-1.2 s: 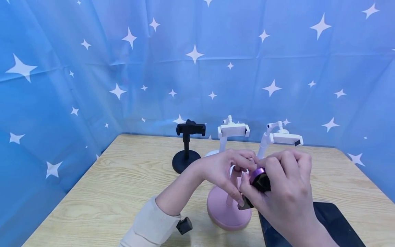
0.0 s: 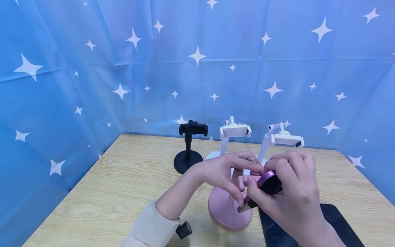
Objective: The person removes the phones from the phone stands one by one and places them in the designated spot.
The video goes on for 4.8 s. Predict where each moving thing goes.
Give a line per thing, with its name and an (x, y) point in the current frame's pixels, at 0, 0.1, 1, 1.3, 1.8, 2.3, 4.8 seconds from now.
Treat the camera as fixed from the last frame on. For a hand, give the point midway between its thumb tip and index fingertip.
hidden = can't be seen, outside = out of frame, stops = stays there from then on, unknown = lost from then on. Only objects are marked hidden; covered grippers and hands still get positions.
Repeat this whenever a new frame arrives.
pink phone stand: (231, 198) (232, 198) (233, 201) (234, 201) (235, 200) (235, 197) (319, 174)
purple-edged smartphone: (260, 191) (261, 191) (264, 194) (267, 196) (270, 202) (294, 213) hidden
left hand: (260, 188) (259, 188) (265, 182) (265, 180) (265, 179) (268, 171) (358, 156)
right hand: (266, 180) (268, 180) (270, 179) (271, 181) (274, 185) (288, 188) unknown

